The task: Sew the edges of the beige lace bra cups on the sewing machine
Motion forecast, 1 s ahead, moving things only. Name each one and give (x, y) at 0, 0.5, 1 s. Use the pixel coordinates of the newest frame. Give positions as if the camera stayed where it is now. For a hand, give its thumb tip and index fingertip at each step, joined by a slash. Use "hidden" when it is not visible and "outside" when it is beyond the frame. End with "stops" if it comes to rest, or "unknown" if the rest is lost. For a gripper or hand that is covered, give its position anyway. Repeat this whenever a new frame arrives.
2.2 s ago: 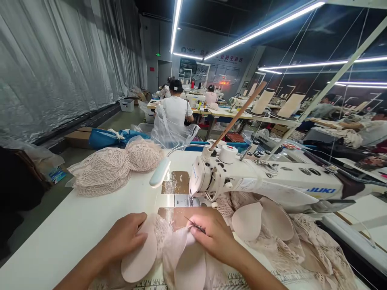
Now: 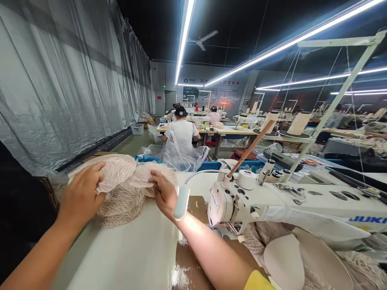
beige lace bra with padded cups: (128, 173) (148, 182) (148, 182)
small black thread snips: (211, 269) (209, 269) (309, 263)
beige lace bra with padded cups: (299, 259) (299, 259) (290, 267)
right hand: (155, 188)/(146, 182) (215, 273)/(208, 274) (300, 261)/(300, 267)

